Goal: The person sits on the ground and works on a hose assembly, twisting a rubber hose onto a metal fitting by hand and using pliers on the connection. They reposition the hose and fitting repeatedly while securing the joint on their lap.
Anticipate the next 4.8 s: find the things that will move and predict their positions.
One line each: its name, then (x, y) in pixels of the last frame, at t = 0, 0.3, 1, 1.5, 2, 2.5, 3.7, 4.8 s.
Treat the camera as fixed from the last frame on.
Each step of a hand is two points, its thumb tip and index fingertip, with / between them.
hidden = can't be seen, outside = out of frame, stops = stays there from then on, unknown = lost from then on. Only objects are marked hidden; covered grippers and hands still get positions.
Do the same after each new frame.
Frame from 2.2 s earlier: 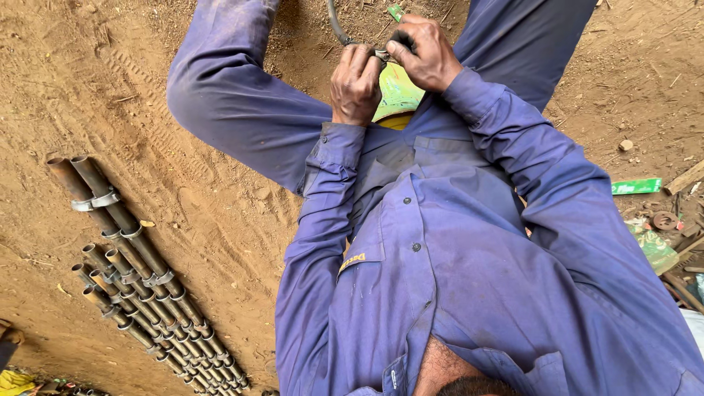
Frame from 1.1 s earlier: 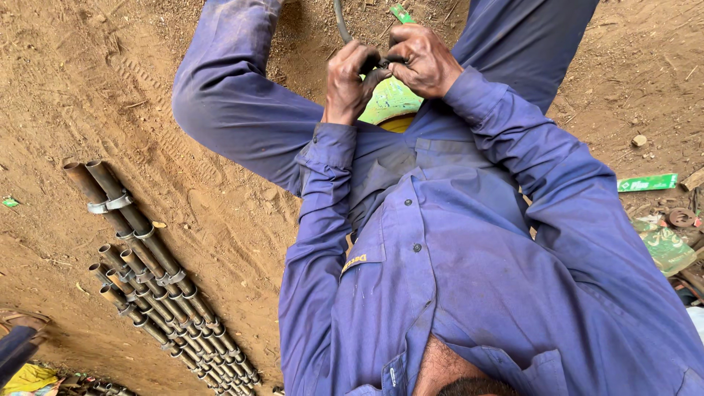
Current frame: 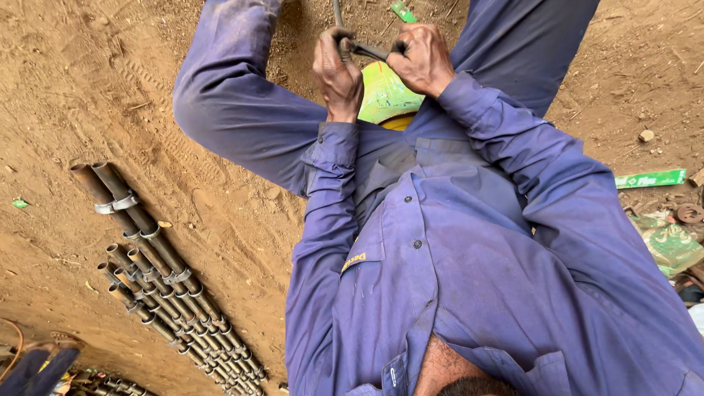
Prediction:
dark rubber hose-like cable: (339, 22) (344, 16) (387, 24) (408, 49) (307, 58) outside outside outside
black rubber sleeve piece: hidden hidden hidden hidden (461, 153) outside hidden hidden
left hand: (342, 33)/(346, 31) (347, 29)/(352, 25) (370, 52)/outside (395, 48)/(390, 46) (389, 154)/(386, 148) outside outside outside
right hand: (393, 57)/(402, 55) (374, 50)/(383, 68) (431, 40)/(435, 77) (436, 79)/(460, 65) (506, 155)/(496, 138) (583, 3)/outside outside outside

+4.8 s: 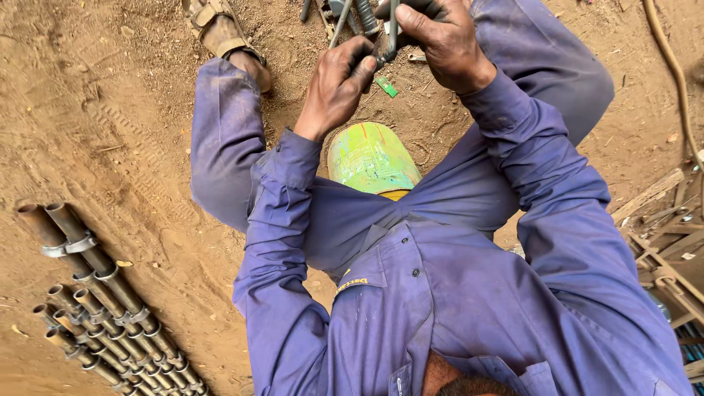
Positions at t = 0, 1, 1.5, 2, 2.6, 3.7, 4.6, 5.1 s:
dark rubber hose-like cable: (383, 57) (364, 65) (380, 64) (333, 26) (283, 50) (298, 170) (343, 127) (369, 102)
small dark blade: hidden hidden hidden hidden hidden (363, 165) (551, 212) (486, 203)
left hand: (372, 56)/(369, 63) (373, 51)/(364, 41) (383, 68)/(380, 49) (338, 31)/(310, 19) (360, 54)/(348, 42) (360, 182)/(351, 166) unknown
right hand: (399, 11)/(384, 16) (369, 72)/(375, 59) (419, 30)/(421, 24) (402, 65)/(402, 55) (382, 75)/(388, 70) (365, 173)/(365, 166) (567, 205)/(570, 204) (483, 206)/(483, 203)

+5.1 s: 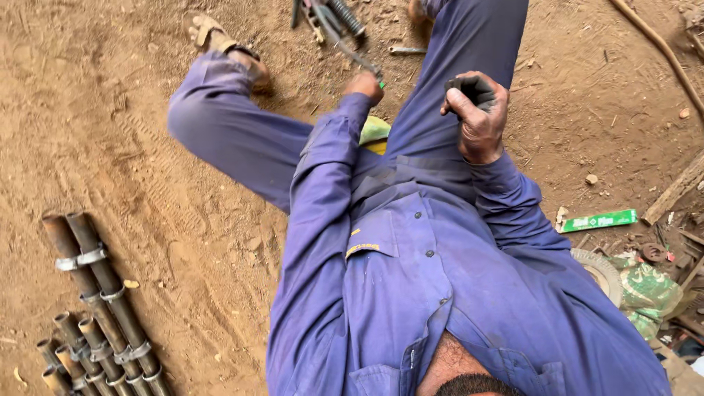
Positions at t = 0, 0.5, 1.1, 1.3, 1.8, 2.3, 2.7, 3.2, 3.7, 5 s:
dark rubber hose-like cable: (343, 48) (346, 63) (347, 80) (354, 83) (375, 86) (380, 86) (380, 86) (378, 84) (381, 87) (384, 87)
small dark blade: (454, 85) (426, 114) (368, 91) (366, 88) (379, 86) (381, 84) (379, 84) (382, 84) stops
left hand: (387, 75)/(383, 61) (382, 110)/(376, 100) (365, 103)/(370, 107) (371, 112)/(376, 112) (400, 118)/(397, 119) (405, 117)/(397, 119) (406, 115)/(393, 116) (403, 114)/(393, 116) (406, 114)/(397, 116) (408, 112)/(400, 113)
right hand: (452, 89)/(452, 86) (423, 120)/(422, 119) (370, 87)/(375, 92) (368, 87)/(375, 85) (380, 83)/(390, 83) (381, 82)/(391, 80) (380, 83)/(389, 80) (382, 84)/(392, 81) (386, 88)/(395, 84) (386, 91)/(390, 88)

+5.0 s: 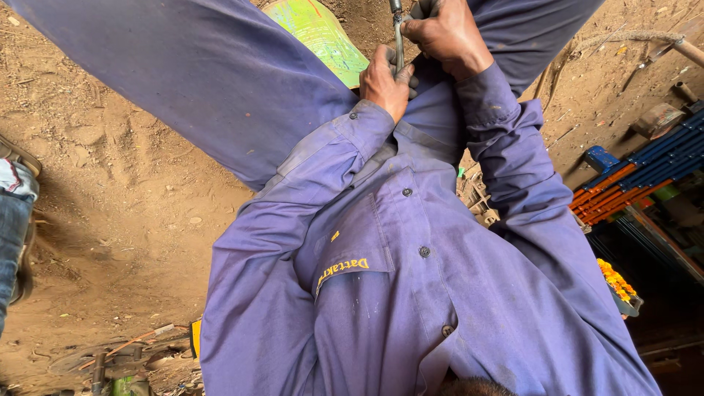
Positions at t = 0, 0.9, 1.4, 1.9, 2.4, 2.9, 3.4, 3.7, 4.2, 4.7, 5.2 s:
dark rubber hose-like cable: (396, 13) (396, 14) (395, 1) outside outside outside outside outside outside outside outside
small dark blade: (405, 21) (416, 22) (422, 23) hidden hidden hidden hidden hidden hidden hidden hidden
short grey insulation strip: hidden hidden hidden hidden hidden (392, 17) (362, 11) outside outside outside outside
left hand: (412, 66)/(401, 61) (413, 67)/(400, 62) (406, 48)/(402, 51) (402, 49)/(399, 45) (391, 36)/(393, 38) (390, 45)/(400, 21) outside outside outside unknown
right hand: (403, 27)/(410, 27) (409, 48)/(420, 47) (425, 23)/(427, 7) (399, 37)/(407, 36) (406, 27)/(407, 29) (394, 21)/(404, 22) (387, 31)/(396, 21) (396, 5)/(392, 6) outside outside outside

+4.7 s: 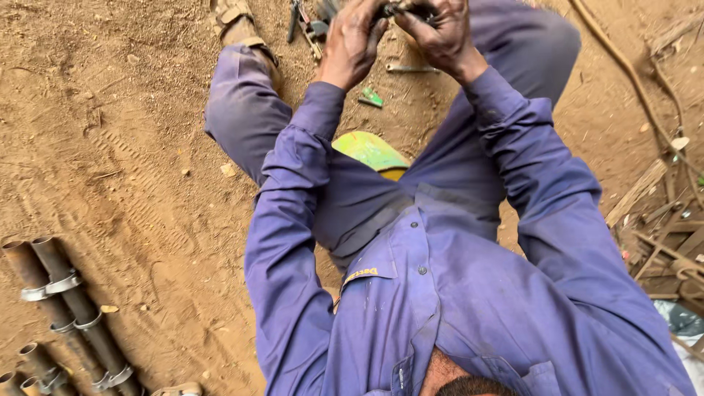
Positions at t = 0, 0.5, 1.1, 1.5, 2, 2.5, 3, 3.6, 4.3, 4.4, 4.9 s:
dark rubber hose-like cable: (388, 10) outside outside outside outside stops
right hand: (401, 12)/(401, 13) outside outside outside outside outside outside outside outside outside outside

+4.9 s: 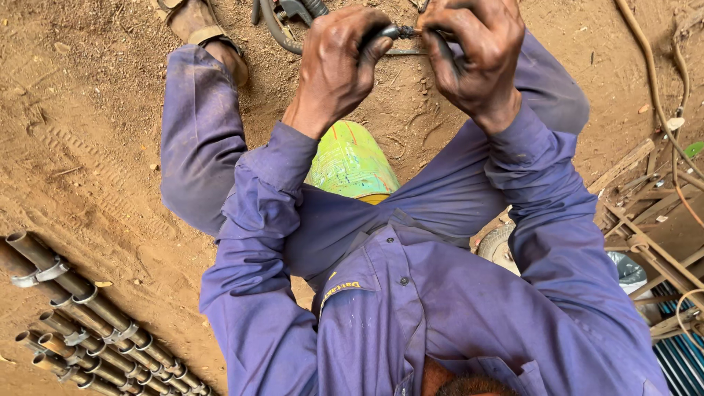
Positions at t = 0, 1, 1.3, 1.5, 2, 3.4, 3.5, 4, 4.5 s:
dark rubber hose-like cable: (389, 32) (385, 23) (371, 27) (355, 33) (335, 14) (330, 9) (334, 6) (364, 9) (457, 76)
left hand: (390, 36)/(382, 18) (392, 27)/(377, 14) (389, 42)/(383, 53) (391, 43)/(399, 36) (388, 28)/(393, 21) (387, 15)/(384, 20) (389, 19)/(385, 24) (421, 93)/(417, 81) (435, 103)/(419, 97)
right hand: (429, 30)/(434, 31) (422, 16)/(427, 18) (431, 3)/(432, 7) (423, 12)/(427, 12) (412, 24)/(420, 29) (406, 13)/(423, 10) (408, 6)/outside (383, 11)/(376, 18) outside/(499, 10)

